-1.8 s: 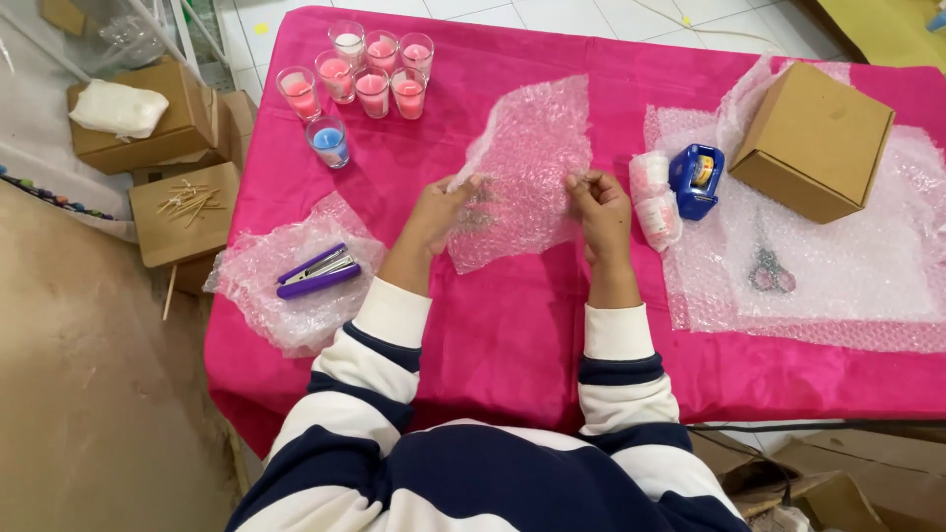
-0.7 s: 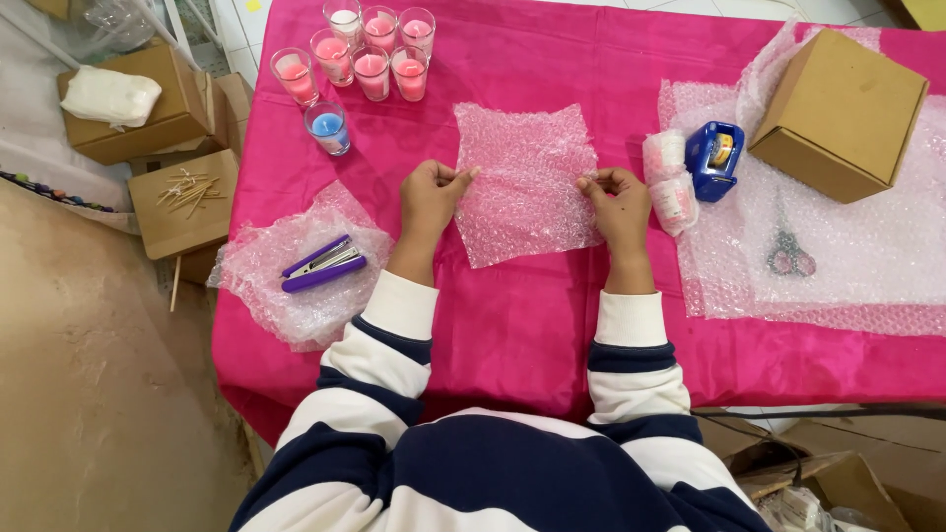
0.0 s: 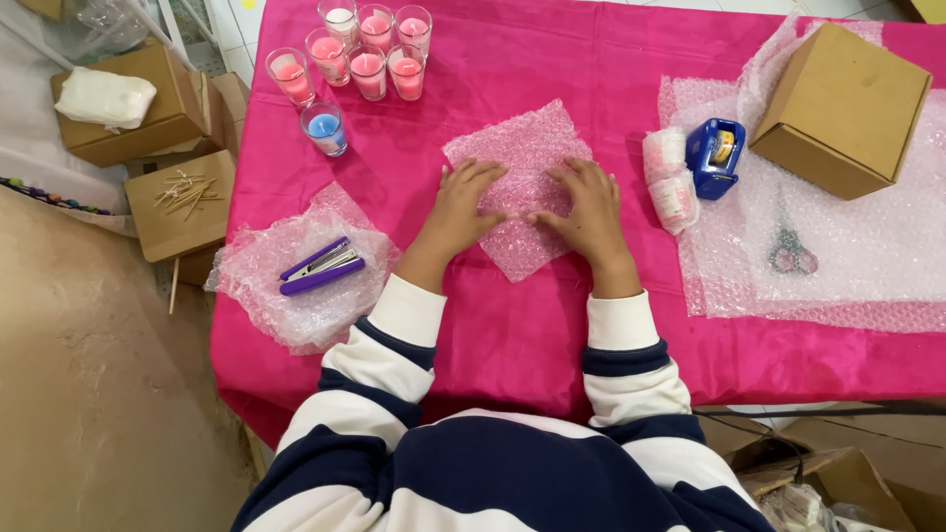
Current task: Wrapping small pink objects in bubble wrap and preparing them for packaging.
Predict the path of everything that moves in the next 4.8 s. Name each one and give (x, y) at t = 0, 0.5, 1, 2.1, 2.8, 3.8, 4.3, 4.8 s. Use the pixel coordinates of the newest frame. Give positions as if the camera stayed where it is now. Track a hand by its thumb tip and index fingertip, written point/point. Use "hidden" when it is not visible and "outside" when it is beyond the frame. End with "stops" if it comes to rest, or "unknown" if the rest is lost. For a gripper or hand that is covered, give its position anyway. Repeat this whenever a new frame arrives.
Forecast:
small square bubble wrap sheet: (520, 186) (517, 188) (517, 187) (517, 187) (517, 187) (517, 187) (524, 186) (517, 156)
pink candle in glass: (406, 74) (406, 74) (409, 67) (537, 188) (532, 194) (532, 193) (550, 178) (578, 161)
blue candle in glass: (325, 130) (325, 130) (325, 130) (325, 130) (331, 131) (332, 94) stops
left hand: (506, 216)/(508, 169) (515, 237)/(498, 167) (425, 97)/(410, 71) (535, 206)/(522, 195) (344, 149)/(306, 123) (355, 125)/(306, 110) (507, 240)/(503, 200) (522, 238)/(508, 175)
right hand: (535, 220)/(548, 174) (526, 224)/(543, 170) (537, 193)/(552, 167) (516, 214)/(537, 164) (520, 215)/(538, 181) (520, 213)/(535, 181) (535, 198)/(573, 150) (565, 173)/(602, 139)

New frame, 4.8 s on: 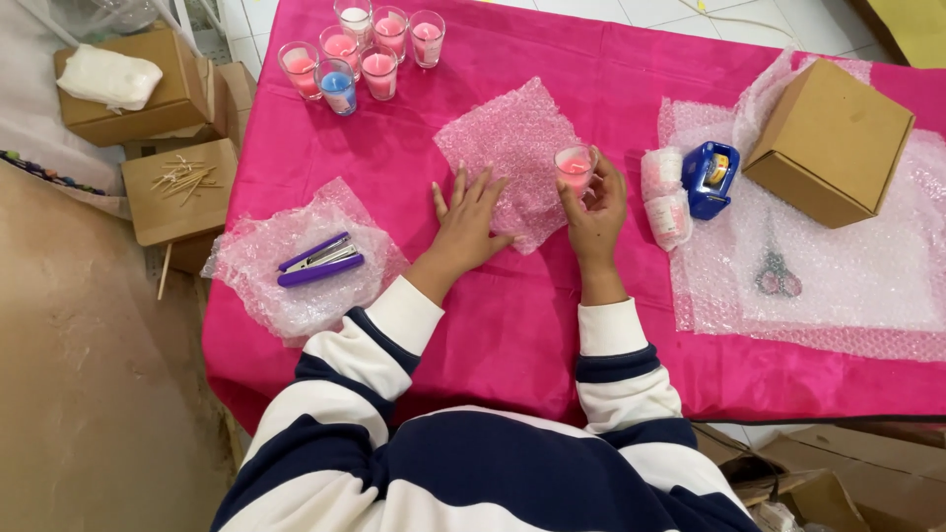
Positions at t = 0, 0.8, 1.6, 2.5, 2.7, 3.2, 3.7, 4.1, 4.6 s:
pink candle in glass: (573, 171) (537, 197) (523, 197) (519, 208) stops
left hand: (515, 243)/(505, 181) (529, 226)/(510, 176) (513, 222)/(509, 171) (504, 231)/(506, 188) (505, 232)/(504, 187) (505, 231)/(504, 185) (507, 231)/(505, 187) (505, 241)/(504, 179) (504, 244)/(504, 183)
right hand: (560, 182)/(597, 152) (523, 212)/(552, 174) (538, 209)/(544, 179) (533, 221)/(537, 192) (530, 222)/(536, 186) (523, 256)/(523, 246) (530, 228)/(538, 194) (530, 222)/(529, 195) (531, 224)/(531, 200)

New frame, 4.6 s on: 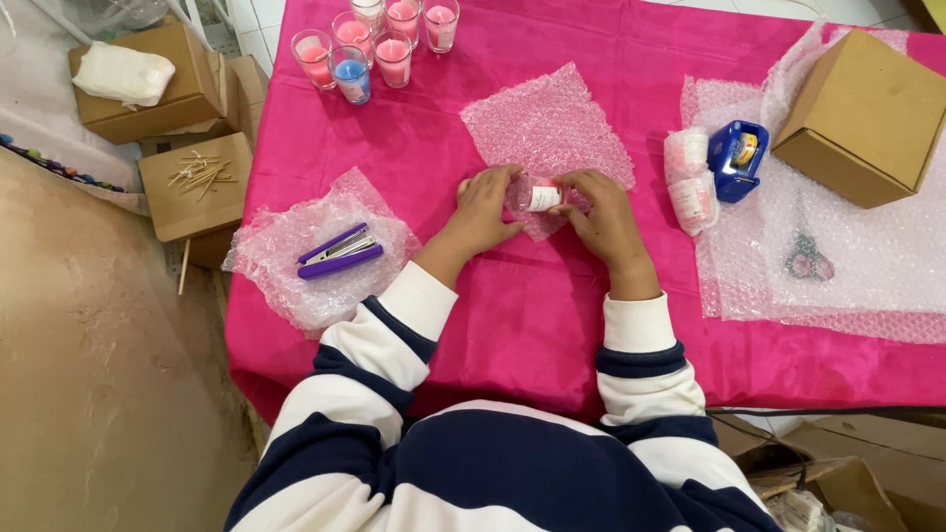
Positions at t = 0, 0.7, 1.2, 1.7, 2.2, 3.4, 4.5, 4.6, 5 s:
left hand: (522, 230)/(521, 167) (527, 232)/(523, 169) (528, 235)/(522, 171) (532, 216)/(524, 173) (529, 214)/(530, 168) (533, 217)/(530, 181) (525, 225)/(528, 179) (526, 228)/(534, 167) (532, 233)/(542, 190)
right hand: (551, 208)/(550, 183) (547, 209)/(552, 183) (546, 211)/(551, 184) (537, 244)/(540, 232) (537, 231)/(539, 222) (549, 205)/(554, 200) (549, 206)/(552, 194) stops

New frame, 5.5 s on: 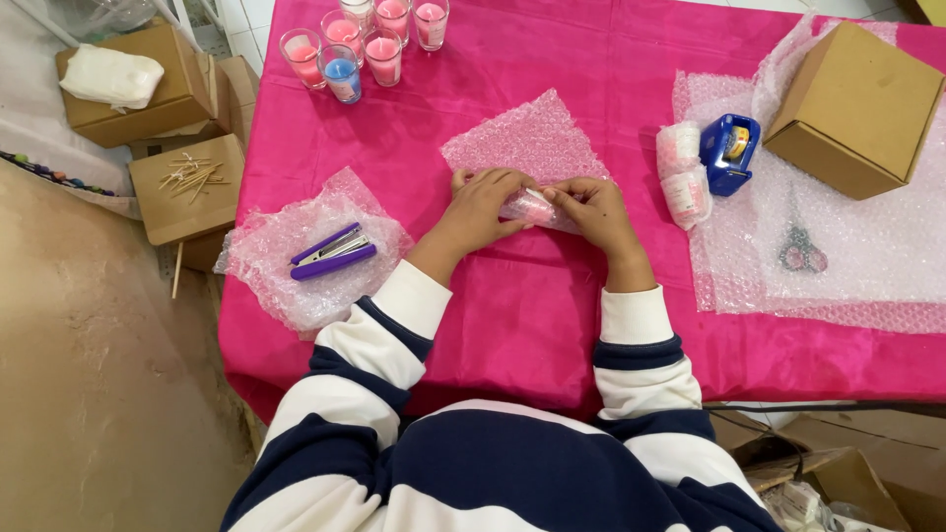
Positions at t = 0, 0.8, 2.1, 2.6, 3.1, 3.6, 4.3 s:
small square bubble wrap sheet: (528, 160) (521, 160) (542, 163) (553, 145) (539, 148) stops
pink candle in glass: (531, 207) (531, 207) (528, 210) (535, 201) (538, 208) (545, 236) (530, 213)
left hand: (528, 230)/(533, 188) (527, 233)/(535, 191) (529, 228)/(534, 195) (527, 222)/(537, 183) (524, 241)/(535, 183) (524, 262)/(517, 167) (530, 206)/(520, 169)
right hand: (540, 195)/(541, 192) (559, 170)/(558, 173) (571, 189)/(570, 174) (569, 176)/(597, 149) (553, 209)/(556, 175) (555, 255)/(552, 219) (539, 226)/(534, 195)

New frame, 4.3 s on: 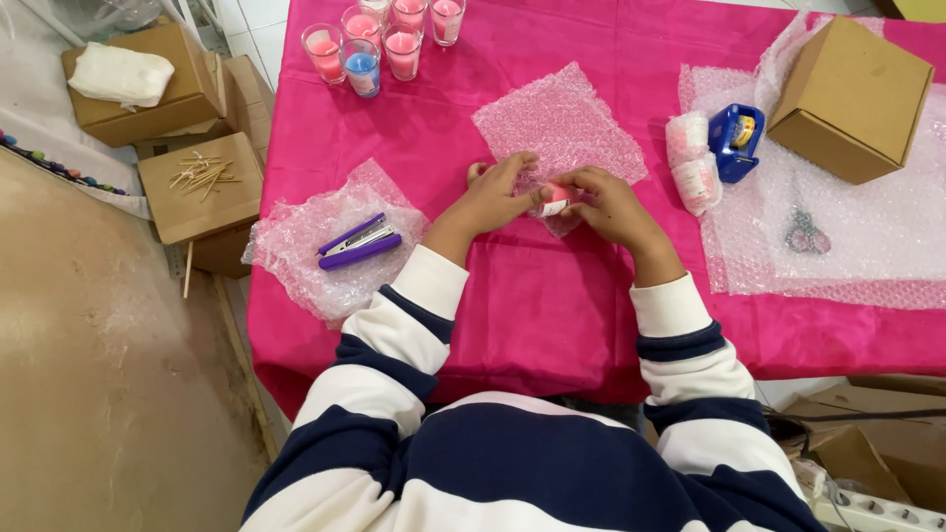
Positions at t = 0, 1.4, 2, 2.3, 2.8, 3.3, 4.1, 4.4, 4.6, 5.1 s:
small square bubble wrap sheet: (559, 142) (563, 143) (567, 146) (562, 140) (562, 137) (564, 142) (560, 155) (557, 154) (550, 152) (559, 167)
pink candle in glass: (551, 199) (546, 199) (548, 195) (547, 191) (549, 181) (548, 177) (549, 189) (549, 188) (553, 187) (549, 196)
left hand: (553, 192)/(540, 157) (554, 227)/(548, 183) (555, 210)/(548, 179) (555, 204)/(546, 176) (559, 214)/(540, 156) (550, 218)/(526, 152) (547, 199)/(553, 172) (546, 198)/(550, 170) (549, 198)/(552, 169) (540, 215)/(549, 177)
right hand: (560, 212)/(554, 182) (564, 214)/(567, 207) (567, 208)/(571, 202) (561, 214)/(564, 194) (562, 207)/(562, 173) (559, 200)/(562, 167) (553, 201)/(556, 176) (558, 213)/(566, 179) (557, 209)/(564, 185) (581, 162)/(600, 149)

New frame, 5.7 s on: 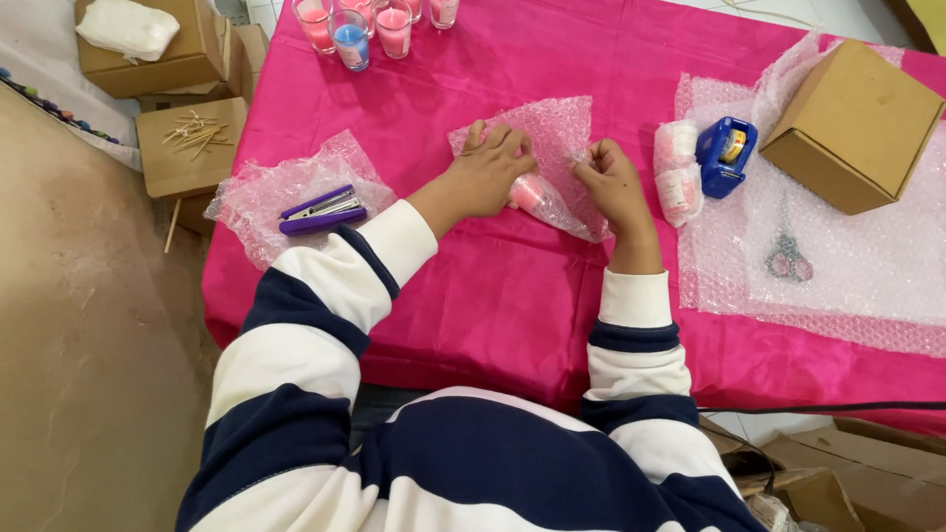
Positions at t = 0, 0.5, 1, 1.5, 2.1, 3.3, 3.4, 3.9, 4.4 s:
small square bubble wrap sheet: (542, 160) (542, 164) (537, 161) (534, 159) (523, 152) (538, 166) (540, 160) (527, 165) (520, 165)
right hand: (574, 168)/(584, 165) (575, 162)/(586, 157) (578, 159)/(589, 157) (574, 158)/(595, 150) (540, 215)/(538, 183) (566, 166)/(582, 158) (569, 166)/(583, 161) (550, 188)/(566, 181) (528, 214)/(568, 176)

